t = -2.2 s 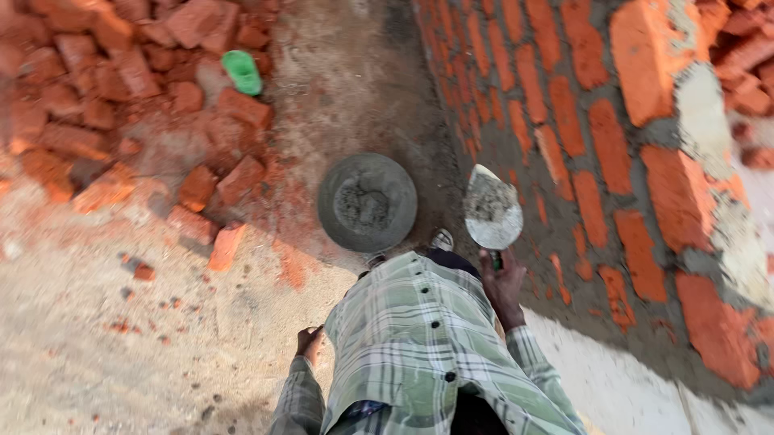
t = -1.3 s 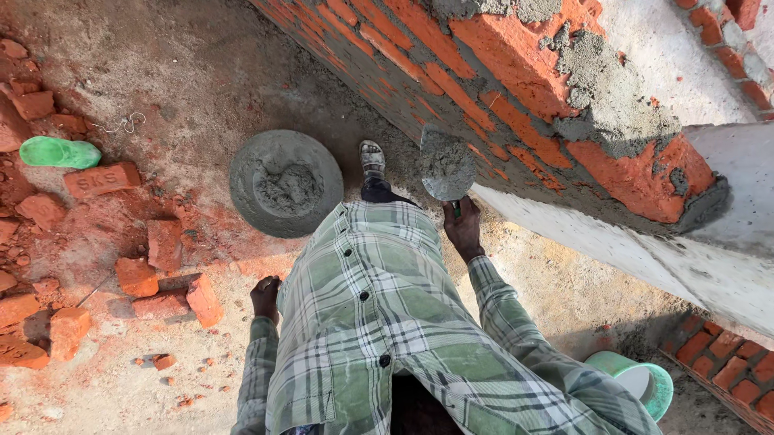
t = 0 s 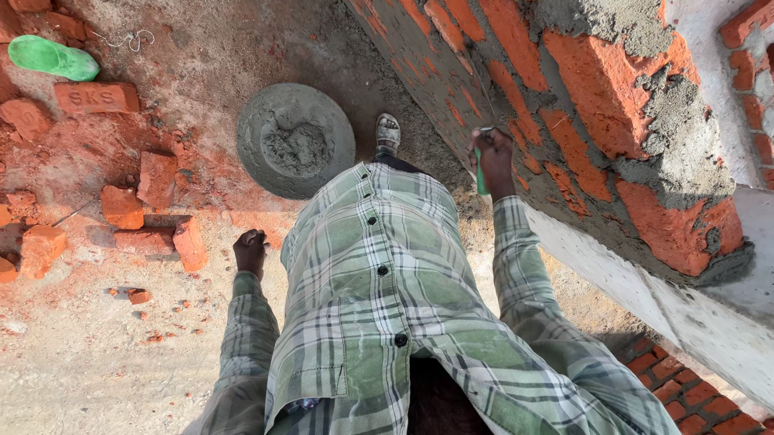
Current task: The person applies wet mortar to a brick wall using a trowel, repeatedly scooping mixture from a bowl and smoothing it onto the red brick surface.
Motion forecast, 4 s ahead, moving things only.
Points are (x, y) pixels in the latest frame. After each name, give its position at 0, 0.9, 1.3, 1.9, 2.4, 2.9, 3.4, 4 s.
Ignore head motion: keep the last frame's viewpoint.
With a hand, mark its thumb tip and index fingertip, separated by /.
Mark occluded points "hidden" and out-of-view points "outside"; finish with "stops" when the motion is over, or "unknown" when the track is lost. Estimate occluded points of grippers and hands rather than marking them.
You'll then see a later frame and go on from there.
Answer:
steel trowel with green handle: (476, 103) (458, 65) (481, 84) (481, 87) (489, 113) (527, 120) (500, 120) (534, 156)
left hand: (263, 226)/(259, 225) (281, 262)/(281, 263) (251, 249)/(249, 246) (257, 243)/(256, 241) (253, 231)/(251, 230) (256, 237)/(252, 235) (265, 272)/(260, 271) (270, 271)/(263, 268)
right hand: (474, 136)/(472, 145) (460, 102)/(459, 112) (477, 120)/(475, 128) (472, 132)/(473, 136) (480, 153)/(487, 156) (529, 153)/(529, 167) (501, 151)/(509, 160) (528, 189)/(536, 195)

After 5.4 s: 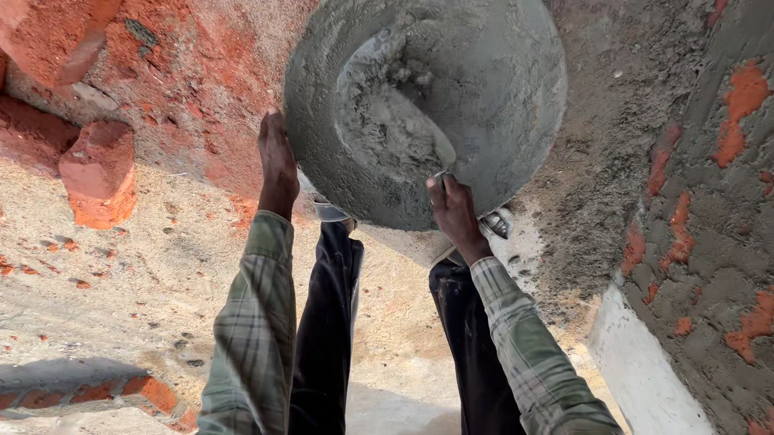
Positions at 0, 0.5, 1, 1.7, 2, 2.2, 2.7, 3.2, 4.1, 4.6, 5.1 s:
steel trowel with green handle: (417, 140) (447, 162) (437, 188) outside outside outside outside outside outside outside outside
round grey mortar bowl: (424, 97) (410, 91) (435, 91) (417, 206) stops
left hand: (267, 107)/(273, 102) (280, 96)/(280, 96) (295, 85)/(283, 81) outside outside outside outside outside outside outside outside
right hand: (426, 177)/(430, 184) (471, 191)/(476, 188) (455, 211)/(451, 199) outside outside outside outside outside outside outside outside

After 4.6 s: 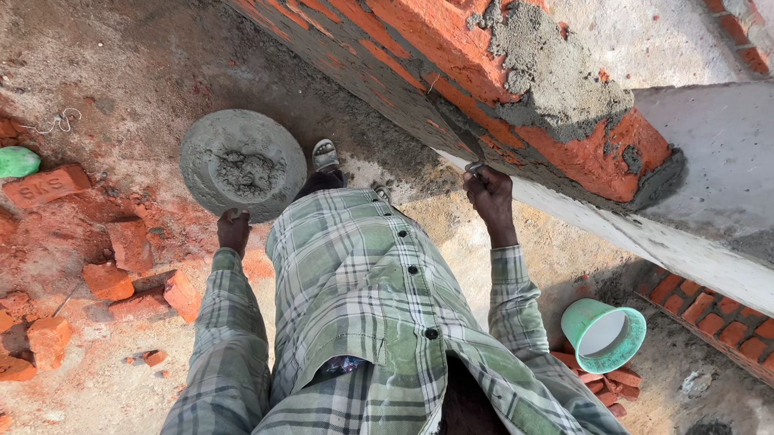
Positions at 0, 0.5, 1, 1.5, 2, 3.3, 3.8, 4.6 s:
steel trowel with green handle: (460, 133) (478, 149) (451, 117) (441, 133) (495, 151) (379, 196) (308, 140) (302, 177)
round grey mortar bowl: (242, 166) (242, 166) (242, 166) (242, 166) (242, 166) (242, 166) (242, 166) (271, 154)
left hand: (249, 208)/(240, 206) (253, 202)/(244, 198) (254, 223)/(245, 222) (249, 245)/(241, 242) (262, 267)/(253, 262) (330, 256)/(326, 251) (258, 222)/(251, 223) (231, 186)/(232, 182)
right hand: (466, 174)/(464, 177) (479, 192)/(478, 196) (464, 155)/(458, 160) (458, 170)/(459, 175) (510, 193)/(505, 202) (395, 222)/(402, 232) (314, 159)/(321, 166) (315, 186)/(319, 182)

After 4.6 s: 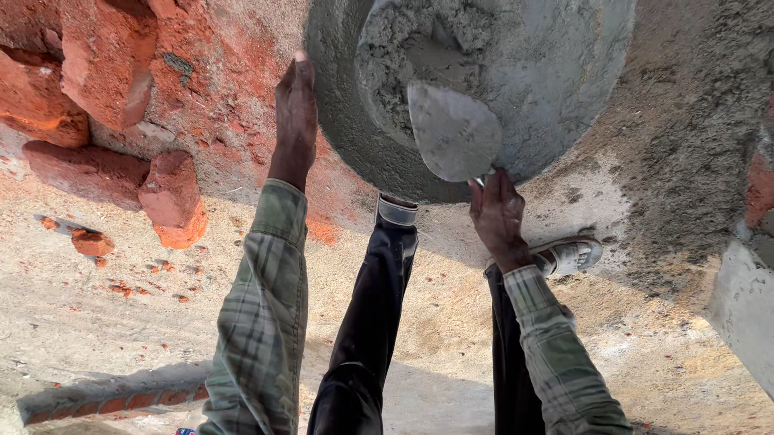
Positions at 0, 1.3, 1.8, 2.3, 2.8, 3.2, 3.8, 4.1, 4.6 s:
steel trowel with green handle: (456, 135) outside outside outside outside hidden hidden outside outside
round grey mortar bowl: (467, 60) (374, 63) stops
left hand: (301, 70)/(304, 47) (458, 221)/(404, 165) outside outside outside outside outside outside outside
right hand: (474, 176)/(484, 171) outside outside outside outside unknown

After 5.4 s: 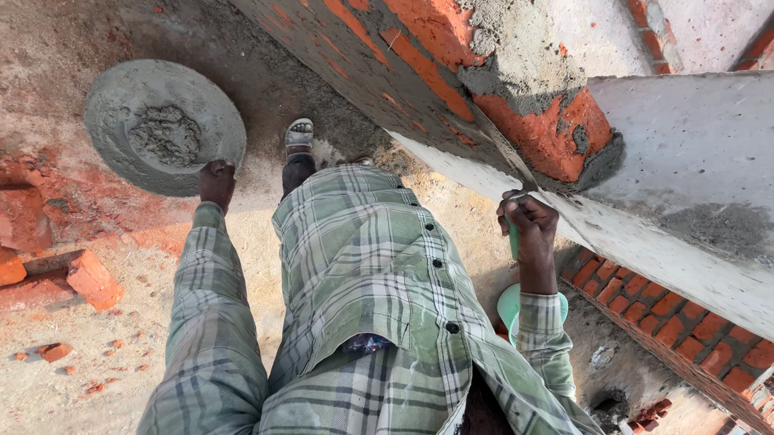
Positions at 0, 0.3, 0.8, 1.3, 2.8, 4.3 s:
steel trowel with green handle: (508, 157) (492, 173) (443, 138) (418, 133) (511, 149) (241, 132)
left hand: (233, 160)/(228, 159) (222, 190)/(219, 195) (221, 170)/(220, 171) (231, 180)/(228, 185) (261, 212)/(261, 214) (174, 211)/(163, 211)
right hand: (509, 205)/(503, 204) (489, 215)/(490, 224) (446, 181)/(449, 184) (426, 171)/(435, 179) (524, 195)/(521, 198) (259, 145)/(266, 153)

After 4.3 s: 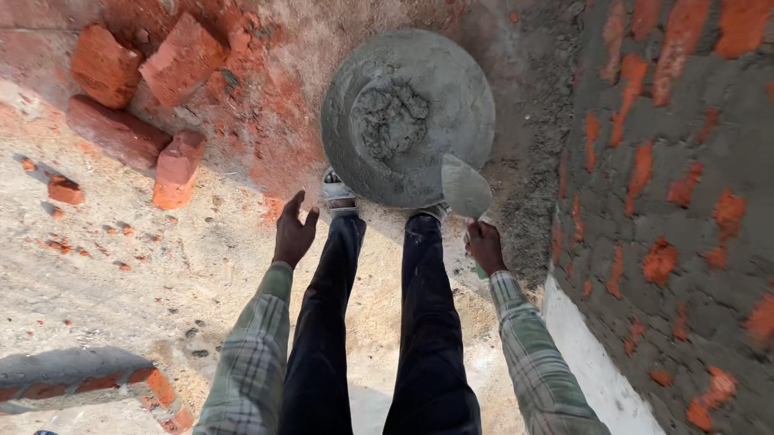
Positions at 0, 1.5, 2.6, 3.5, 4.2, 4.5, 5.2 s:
steel trowel with green handle: (466, 191) (426, 164) outside outside outside outside (449, 212)
round grey mortar bowl: (408, 118) (446, 142) (435, 170) stops
left hand: (315, 210)/(300, 192) (382, 106)/(372, 97) (445, 417)/(445, 366) outside/(343, 405) outside/(355, 409) outside/(345, 406) (390, 299)/(378, 281)
right hand: (471, 224)/(469, 239) (437, 187)/(435, 184) outside outside outside outside (465, 248)/(470, 239)

